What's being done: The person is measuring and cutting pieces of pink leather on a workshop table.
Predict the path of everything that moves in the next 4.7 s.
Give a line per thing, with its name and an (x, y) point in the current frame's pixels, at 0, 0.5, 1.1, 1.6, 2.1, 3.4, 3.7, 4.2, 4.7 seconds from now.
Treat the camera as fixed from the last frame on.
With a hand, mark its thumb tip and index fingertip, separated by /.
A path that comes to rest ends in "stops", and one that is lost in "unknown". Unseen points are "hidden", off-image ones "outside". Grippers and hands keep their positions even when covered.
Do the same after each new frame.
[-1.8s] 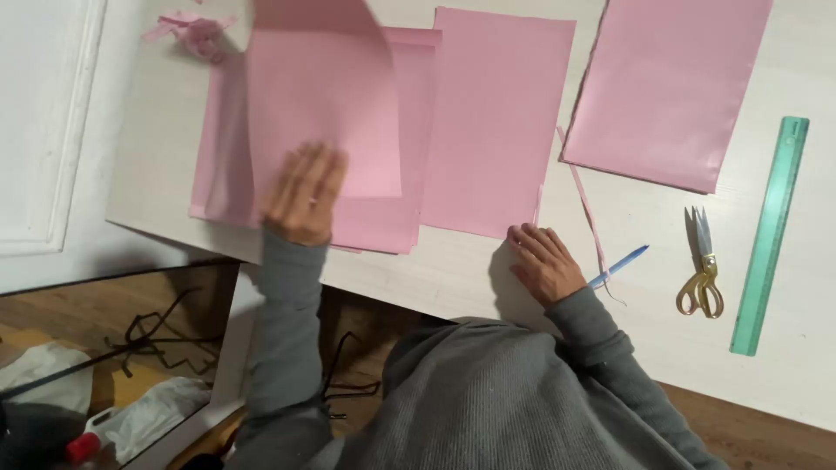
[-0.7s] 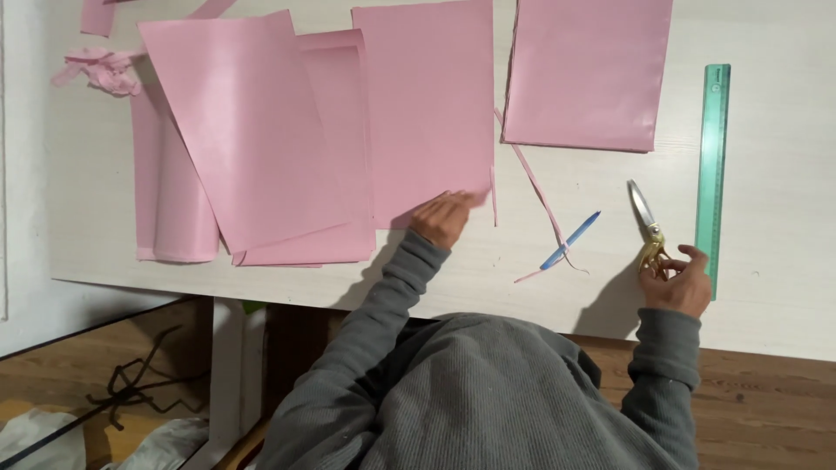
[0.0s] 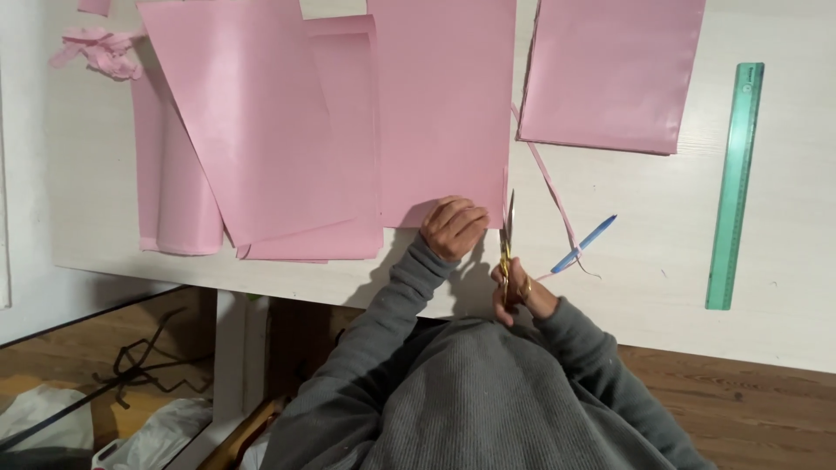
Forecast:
gold-handled scissors: (507, 251) (509, 218) (513, 221) (507, 220) (507, 210) (507, 184) (505, 174) (506, 169) (508, 164)
left hand: (485, 217)/(483, 213) (484, 229)/(483, 228) (481, 247)/(484, 244) (496, 289)/(494, 232) (502, 275)/(508, 219) (508, 277)/(506, 219) (505, 278)/(501, 230) (505, 280)/(497, 231) (506, 279)/(487, 234)
right hand: (524, 258)/(504, 283) (512, 226)/(493, 251) (509, 233)/(491, 256) (510, 232)/(484, 252) (498, 234)/(482, 251) (499, 206)/(483, 223) (499, 197)/(483, 214) (499, 194)/(481, 210) (498, 188)/(491, 209)

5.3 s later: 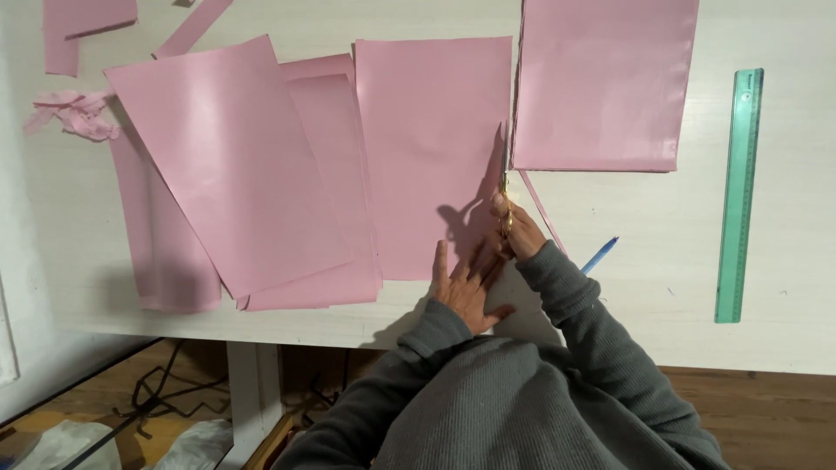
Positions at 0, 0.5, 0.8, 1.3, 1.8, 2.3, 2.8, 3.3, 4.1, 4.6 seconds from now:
gold-handled scissors: (506, 184) (507, 165) (507, 150) (505, 127) (508, 106) (510, 85) (524, 51) (689, 157) (689, 233) (689, 233)
rectangular pink leather sheet: (438, 158) (438, 158) (438, 156) (437, 156) (436, 156) (437, 155) (434, 156) (434, 208) (428, 227) (427, 221)
thin pink leather trimmings: (547, 219) (547, 219) (547, 219) (547, 219) (547, 219) (547, 219) (547, 219) (547, 219) (512, 221) (629, 208)
left hand: (512, 315)/(493, 261) (510, 313)/(489, 265) (509, 313)/(485, 275) (509, 312)/(495, 265) (508, 312)/(499, 257) (512, 312)/(503, 252) (512, 311)/(502, 251) (511, 319)/(514, 296) (476, 350)/(465, 290) (453, 312)/(463, 298)
right hand: (502, 196)/(490, 221) (506, 175)/(492, 195) (504, 162)/(492, 182) (502, 137)/(492, 170) (506, 114)/(495, 148) (508, 94)/(503, 127) (521, 54)/(522, 93) (670, 182)/(656, 185) (507, 273)/(525, 230) (709, 207)/(705, 199)

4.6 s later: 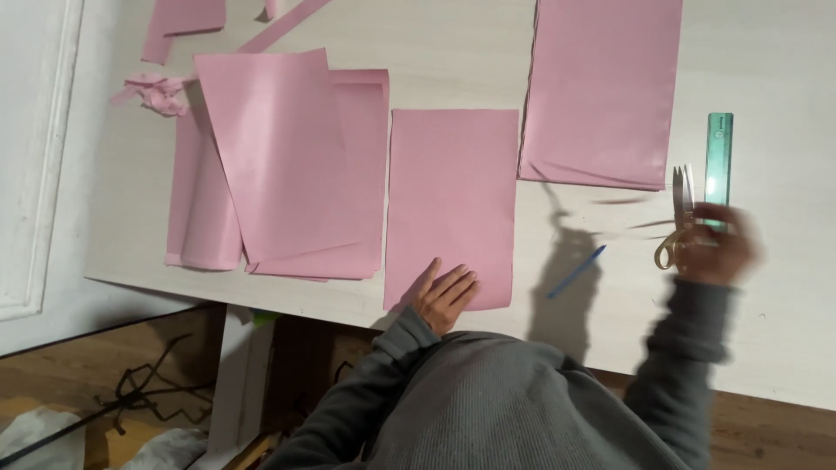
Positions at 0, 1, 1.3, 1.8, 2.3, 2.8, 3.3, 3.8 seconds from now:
rectangular pink leather sheet: (452, 209) (295, 151) (303, 162) (339, 163) (426, 176) (428, 189) (454, 98) (454, 135)
rectangular pink leather sheet: (281, 154) (281, 154) (281, 154) (280, 111) (349, 96) (425, 78) hidden hidden
pile of pink leather sheets: (362, 175) (362, 175) (362, 175) (386, 120) (492, 134) (502, 129) hidden hidden
narrow pink leather panel: hidden hidden hidden hidden hidden hidden (353, 16) (388, 76)
thin pink leather trimmings: (634, 215) (745, 227) stops
left hand: (465, 298)/(477, 284) (337, 238)/(342, 223) (308, 245)/(268, 220) (305, 201)/(275, 160) (391, 209)/(363, 177) (385, 188)/(373, 160) (357, 137)/(343, 117) (376, 118)/(378, 112)
right hand: (705, 219)/(701, 211) (434, 199)/(429, 186) (413, 196)/(421, 174) (381, 169)/(398, 148) (480, 180)/(506, 147) (487, 183)/(493, 150) (503, 131)/(509, 109) (502, 113)/(502, 103)

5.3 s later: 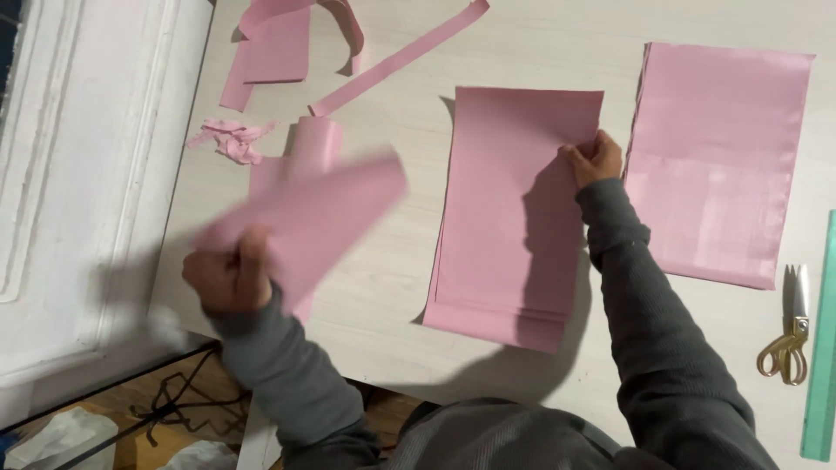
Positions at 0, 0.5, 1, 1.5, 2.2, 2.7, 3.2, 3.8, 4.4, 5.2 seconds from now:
rectangular pink leather sheet: (515, 202) (505, 150) (501, 148) (498, 169) (491, 172) (493, 166) (501, 140) (537, 9) (496, 135) (496, 135)
narrow pink leather panel: (313, 219) (376, 293) (349, 291) (349, 291) (349, 291) (349, 291) (349, 291) (349, 291) (349, 291) (440, 299)
long pink leather strip: (401, 57) (401, 57) (401, 57) (401, 57) (401, 57) (401, 57) (401, 57) (396, 30) (322, 71) (322, 71)
left hand: (238, 226)/(251, 225) (345, 256)/(354, 253) (413, 264)/(396, 212) (439, 292)/(439, 216) (442, 288)/(432, 255) (441, 280)/(434, 248) (447, 255)/(446, 216) (372, 73)/(373, 53) (366, 256)/(379, 229) (441, 256)/(421, 240)
right hand: (565, 148)/(573, 143) (553, 178)/(556, 145) (533, 257)/(523, 242) (502, 307)/(531, 233) (512, 308)/(529, 234) (515, 296)/(535, 235) (514, 273)/(532, 213) (557, 127)/(539, 100) (517, 199)/(519, 175) (552, 292)/(558, 276)

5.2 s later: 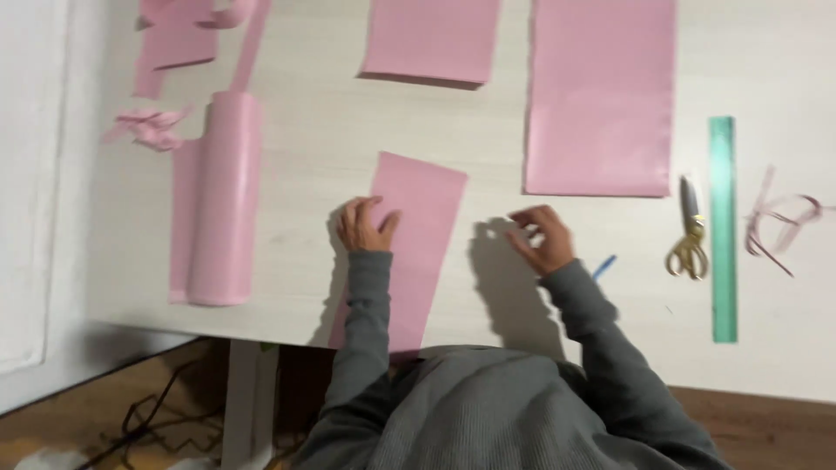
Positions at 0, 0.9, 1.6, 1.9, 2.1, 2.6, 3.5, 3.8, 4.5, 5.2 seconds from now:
green plastic ruler: (724, 228) (743, 196) (480, 245) (461, 246) (416, 239) (406, 244) stops
narrow pink leather panel: (405, 255) (398, 232) (412, 233) (412, 233) (446, 233) (463, 235) stops
left hand: (403, 217)/(381, 203) (427, 284)/(399, 246) (412, 270)/(389, 247) (414, 268)/(391, 242) (445, 280)/(426, 258) (474, 286)/(453, 258) (458, 303)/(435, 254) stops
right hand: (510, 233)/(513, 216) (746, 282)/(758, 275) (509, 268)/(507, 226) (503, 262)/(498, 234) (463, 254)/(467, 231) (485, 268)/(497, 226) (490, 271)/(490, 236) (491, 268)/(510, 232) (501, 271)/(506, 244) (500, 271)/(508, 243)

